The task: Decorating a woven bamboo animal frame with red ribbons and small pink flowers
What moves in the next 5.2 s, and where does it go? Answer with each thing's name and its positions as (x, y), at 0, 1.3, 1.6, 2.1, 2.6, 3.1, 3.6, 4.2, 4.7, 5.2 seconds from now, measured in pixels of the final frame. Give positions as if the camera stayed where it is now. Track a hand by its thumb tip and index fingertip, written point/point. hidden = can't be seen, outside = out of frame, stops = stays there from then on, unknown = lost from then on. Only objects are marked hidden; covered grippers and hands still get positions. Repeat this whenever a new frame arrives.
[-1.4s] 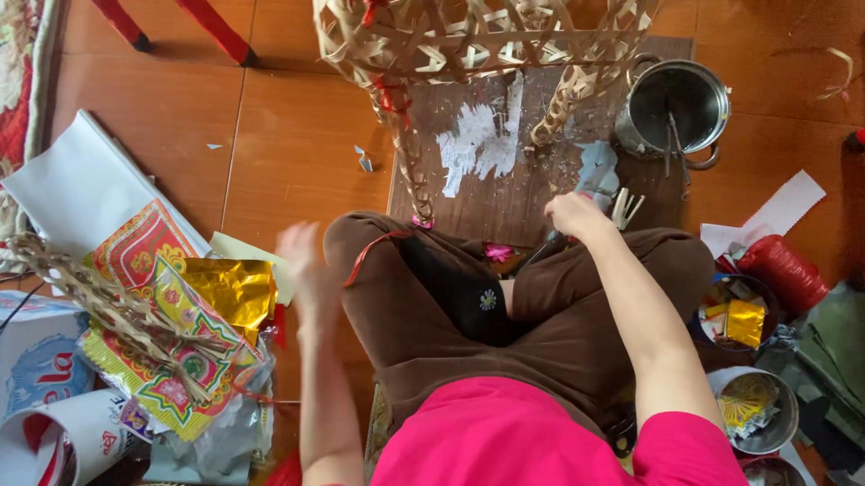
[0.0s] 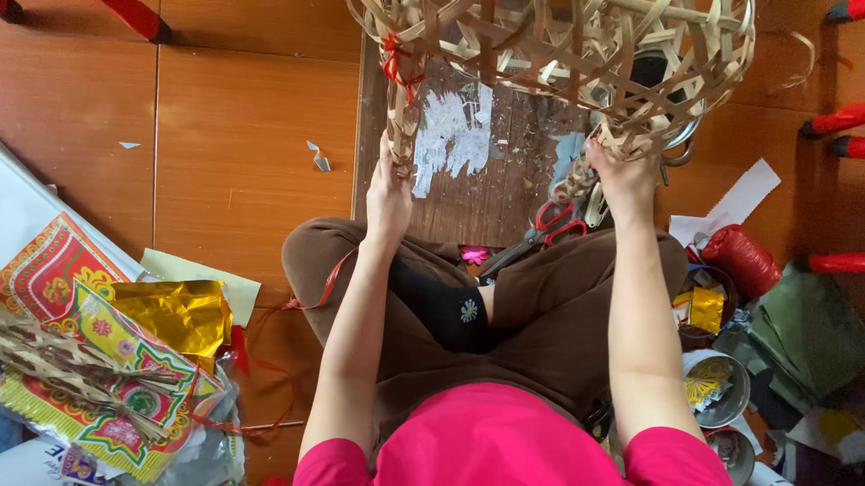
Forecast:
woven bamboo animal frame: (547, 54) (534, 24) (535, 26) outside outside outside outside outside outside (577, 38)
left hand: (411, 173)/(381, 132) (414, 180)/(387, 143) (416, 181)/(390, 146) (418, 185)/(395, 148) (424, 182)/(404, 152) (425, 186)/(405, 156) (433, 186)/(417, 158) (440, 184)/(421, 155) (441, 183)/(424, 155) (445, 196)/(420, 154)
right hand: (580, 144)/(618, 113) (620, 152)/(624, 151) (623, 140)/(625, 144) (614, 140)/(626, 133) (595, 177)/(633, 142) (580, 159)/(618, 133) (584, 153)/(619, 132) (587, 150)/(619, 132) (592, 151)/(623, 130) (552, 189)/(554, 190)

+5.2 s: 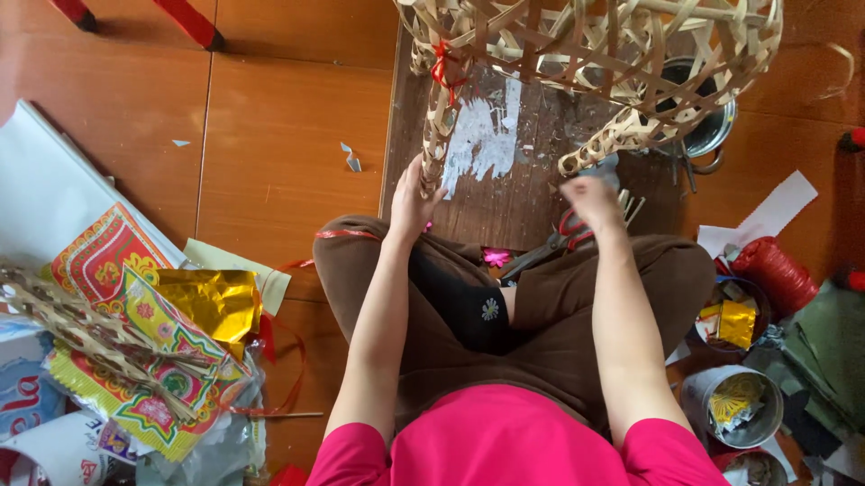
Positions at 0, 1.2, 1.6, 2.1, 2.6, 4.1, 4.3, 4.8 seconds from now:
woven bamboo animal frame: (581, 47) (676, 67) (686, 64) (675, 55) outside (774, 40) (845, 143) (734, 193)
left hand: (451, 193)/(427, 152) (483, 168)/(459, 114) (470, 161)/(466, 117) (465, 172)/(449, 114) (464, 193)/(444, 142) (506, 141)/(501, 103) (508, 146)/(501, 107) (495, 159)/(497, 111)
right hand: (558, 191)/(560, 192) (580, 154)/(603, 115) (573, 157)/(589, 130) (569, 166)/(623, 111) (569, 204)/(613, 164) unknown

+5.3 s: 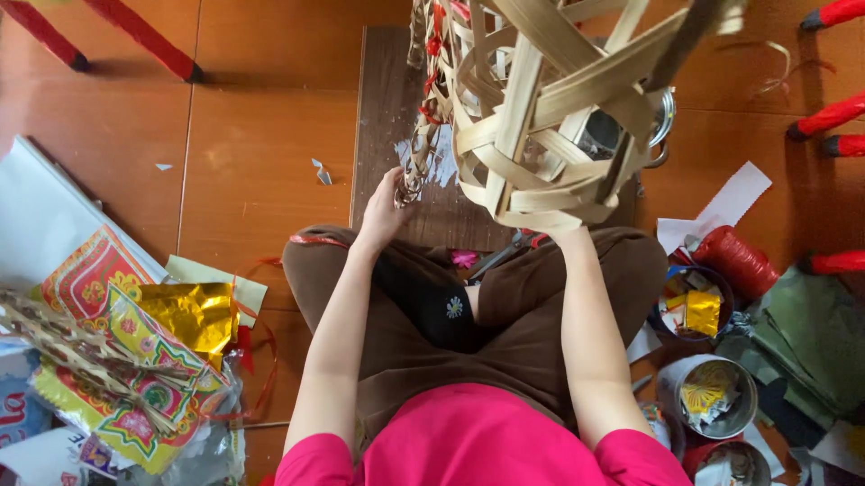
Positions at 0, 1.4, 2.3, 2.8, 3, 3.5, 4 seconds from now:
woven bamboo animal frame: (541, 108) (560, 81) (515, 56) stops
long red ribbon: (308, 240) (308, 240) (308, 240) (289, 234) (347, 250) (508, 287) (566, 312)
left hand: (417, 207)/(402, 166) (426, 196)/(413, 167) (293, 233)/(292, 223) (350, 214)/(350, 217) (411, 220)/(414, 220) (449, 265)/(453, 259) (458, 264)/(453, 260)
right hand: (502, 205)/(516, 194) (518, 199)/(537, 176) (483, 246)/(477, 240) (457, 249)/(447, 245) (432, 222)/(427, 218) (664, 187)/(674, 189) (677, 253)/(700, 231)

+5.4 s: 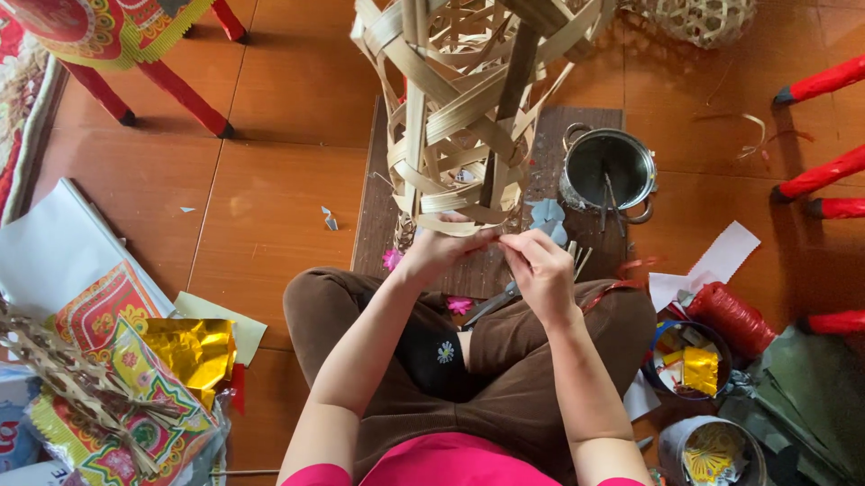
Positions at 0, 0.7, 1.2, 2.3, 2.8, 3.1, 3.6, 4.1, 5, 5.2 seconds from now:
woven bamboo animal frame: (459, 108) (548, 70) (545, 69) (434, 101) (419, 91) (430, 92) (443, 91) (448, 97) (471, 91) (478, 96)
long red ribbon: (615, 286) (559, 296) (562, 294) (550, 176) (543, 179) (548, 180) (567, 184) (569, 188) (513, 244) (496, 271)
left hand: (497, 234)/(489, 239) (500, 191)/(498, 186) (509, 182)/(504, 178) (479, 189)/(473, 174) (463, 196)/(463, 189) (456, 201)/(460, 186) (467, 183)/(469, 175) (476, 185)/(476, 173) (491, 205)/(493, 199) (487, 208)/(495, 201)
right hand: (502, 240)/(496, 239) (559, 194)/(556, 200) (546, 184)/(551, 180) (500, 190)/(492, 192) (499, 184)/(500, 181) (510, 174)/(509, 174) (517, 167)/(514, 178) (502, 177)/(504, 185) (491, 221)/(493, 215) (507, 200)/(502, 201)

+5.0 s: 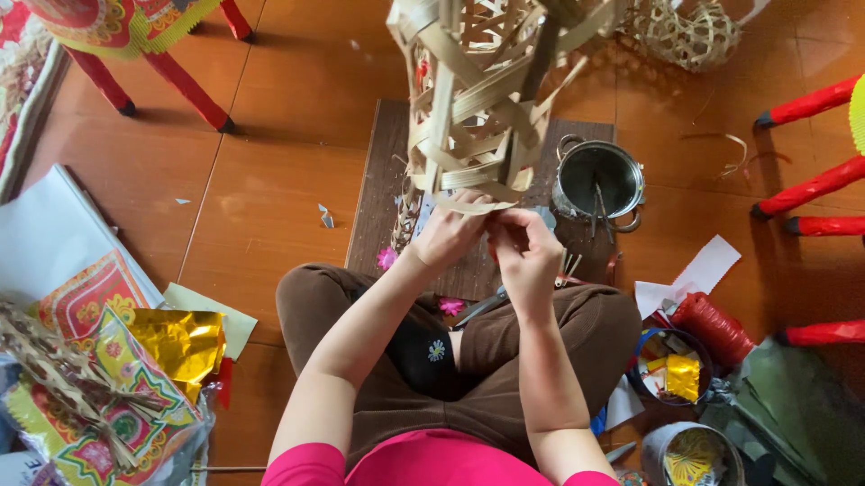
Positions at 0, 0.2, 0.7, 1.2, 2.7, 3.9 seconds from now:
woven bamboo animal frame: (480, 97) (488, 102) (492, 104) (472, 110) (460, 148) (484, 114)
long red ribbon: (520, 243) (509, 267) (492, 259) (494, 249) (512, 240) (554, 262)
left hand: (494, 210)/(497, 204) (490, 212)/(499, 206) (488, 214)/(491, 216) (483, 224)/(489, 223) (435, 205)/(458, 196) (489, 223)/(483, 224)
right hand: (494, 224)/(497, 219) (511, 204)/(506, 205) (498, 207)/(499, 199) (503, 207)/(514, 213) (516, 214)/(521, 219) (505, 219)/(502, 221)

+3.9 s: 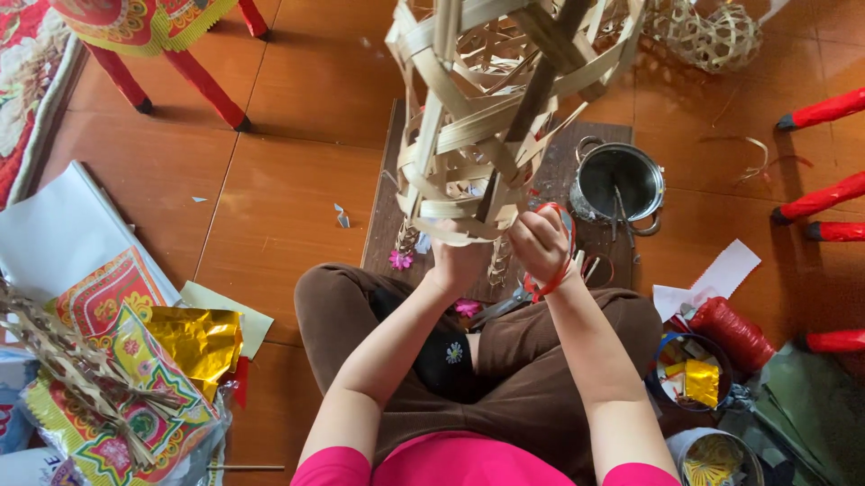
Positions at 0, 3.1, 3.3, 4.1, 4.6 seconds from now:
woven bamboo animal frame: (487, 115) (462, 144) (447, 157) (534, 51) (534, 51)
red-handled scissors: (507, 305) (507, 305) (507, 305) (556, 256) (631, 244)
long red ribbon: (557, 263) (537, 319) (526, 314) (477, 237) (485, 236)
left hand: (492, 224)/(485, 224) (486, 236)/(493, 234) (493, 230)/(505, 216) (451, 284)/(464, 289) (451, 285)/(462, 295)
right hand: (507, 219)/(505, 222) (506, 232)/(503, 227) (494, 300)/(470, 249) (561, 243)/(555, 235) (621, 268)/(623, 248)

